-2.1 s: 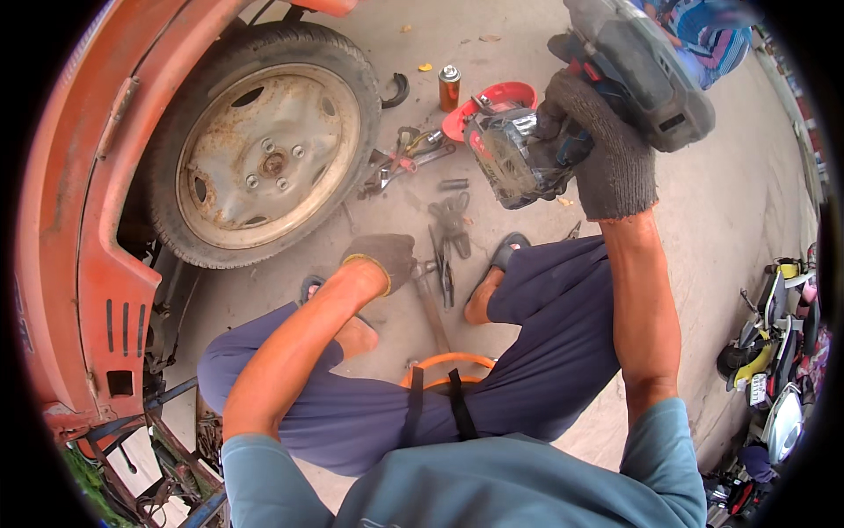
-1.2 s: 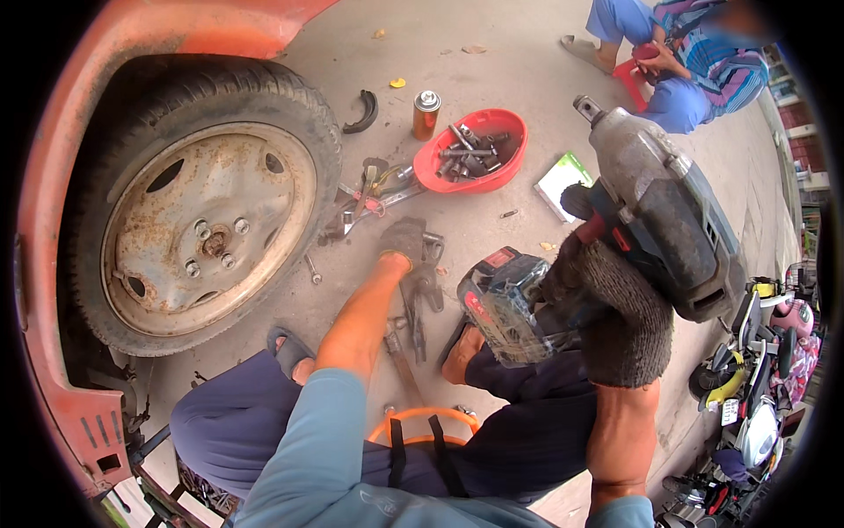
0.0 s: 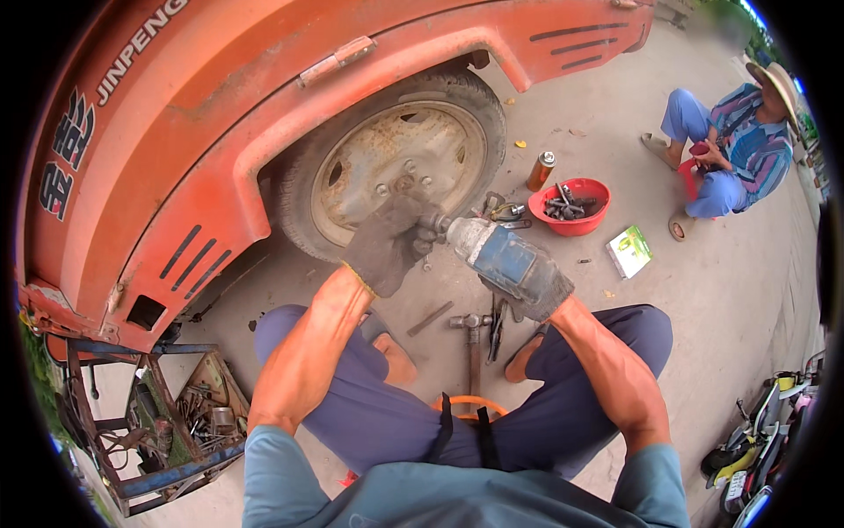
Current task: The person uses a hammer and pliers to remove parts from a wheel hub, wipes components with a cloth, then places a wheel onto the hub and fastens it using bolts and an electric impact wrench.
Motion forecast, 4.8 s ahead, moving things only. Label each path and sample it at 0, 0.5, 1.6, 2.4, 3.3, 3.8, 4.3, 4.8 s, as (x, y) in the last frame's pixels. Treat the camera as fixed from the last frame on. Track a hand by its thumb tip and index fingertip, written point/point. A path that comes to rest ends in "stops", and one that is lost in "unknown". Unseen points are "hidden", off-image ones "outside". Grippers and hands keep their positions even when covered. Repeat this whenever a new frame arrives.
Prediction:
cordless impact wrench: (501, 259) (468, 256) (460, 238) (470, 262) (558, 299) (573, 292) (565, 303) (572, 312)
dark metal socket: (433, 220) (408, 201) hidden hidden hidden hidden (583, 221) hidden
left hand: (413, 202)/(427, 206) (416, 185)/(437, 192) (428, 186)/(439, 188) (458, 196)/(477, 209) (564, 239)/(569, 254) (575, 236)/(578, 251) (549, 228)/(555, 239) (552, 242)/(551, 235)
right hand: (486, 284)/(480, 261) (457, 270)/(456, 243) (436, 251)/(442, 241) (454, 276)/(463, 257) (529, 301)/(536, 297) (550, 293)/(554, 291) (535, 312)/(543, 301) (536, 322)/(540, 308)

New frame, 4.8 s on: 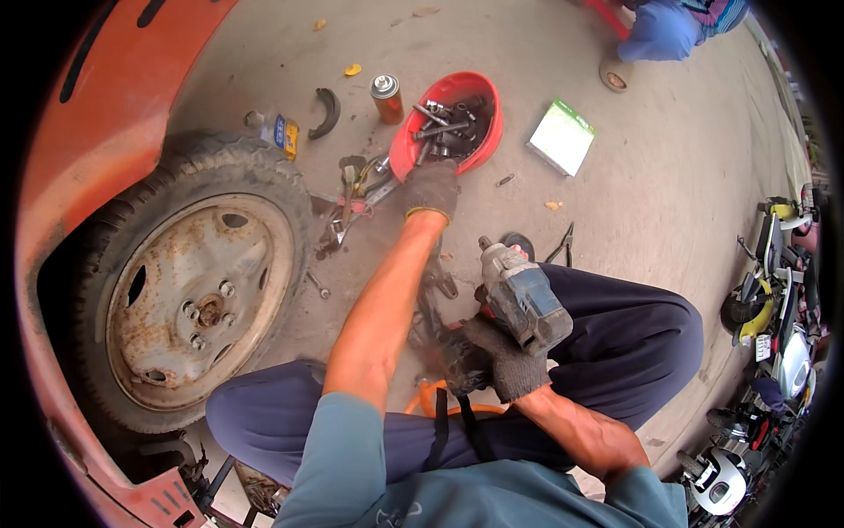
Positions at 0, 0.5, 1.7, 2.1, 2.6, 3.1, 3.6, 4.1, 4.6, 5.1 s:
cordless impact wrench: (514, 301) (530, 302) (517, 294) (488, 308) (505, 317) (501, 312) (492, 316) (434, 340) (379, 356) (360, 379)
red plastic tub of sockets: (447, 128) (457, 169) stops
dark metal socket: hidden hidden (421, 206) (365, 296) (384, 359) (279, 340) (248, 319) (254, 309) (279, 384) (283, 374)
left hand: (454, 182)/(450, 171) (477, 212)/(464, 204) (438, 208)/(426, 194) (360, 272)/(364, 274) (376, 347)/(377, 347) (272, 333)/(286, 334) (236, 310)/(249, 318) (256, 306)/(260, 304) (251, 377)/(255, 356) (259, 357)/(267, 344)
right hand: (470, 342)/(469, 314) (481, 333)/(482, 314) (472, 322)/(478, 299) (451, 332)/(457, 296) (469, 333)/(473, 309) (463, 329)/(469, 305) (459, 340)/(463, 313) (406, 372)/(403, 348) (378, 387)/(356, 366) (357, 382)/(338, 360)

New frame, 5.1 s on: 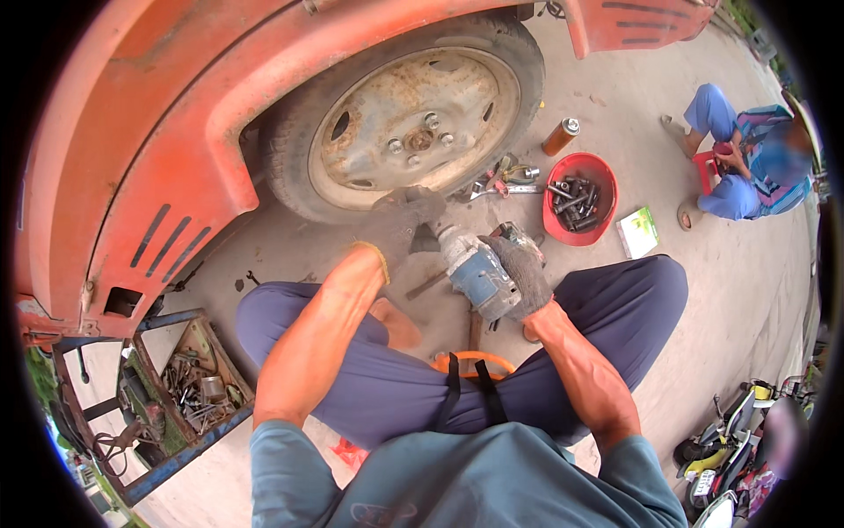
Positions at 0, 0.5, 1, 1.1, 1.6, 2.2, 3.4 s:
cordless impact wrench: (479, 272) (483, 208) (494, 208) (491, 208) (483, 211) (486, 197) (456, 226)
dark metal socket: (430, 224) (438, 132) (442, 133) (440, 132) (442, 133) (447, 134) (413, 156)
left hand: (434, 195)/(435, 196) (451, 130)/(467, 149) (455, 136)/(456, 154) (459, 137)/(457, 156) (453, 129)/(467, 152) (454, 121)/(464, 131) (419, 151)/(436, 169)
right hand: (477, 272)/(472, 248) (472, 226)/(469, 204) (469, 222)/(471, 193) (460, 225)/(464, 197) (463, 221)/(462, 197) (487, 195)/(488, 181) (445, 235)/(440, 213)

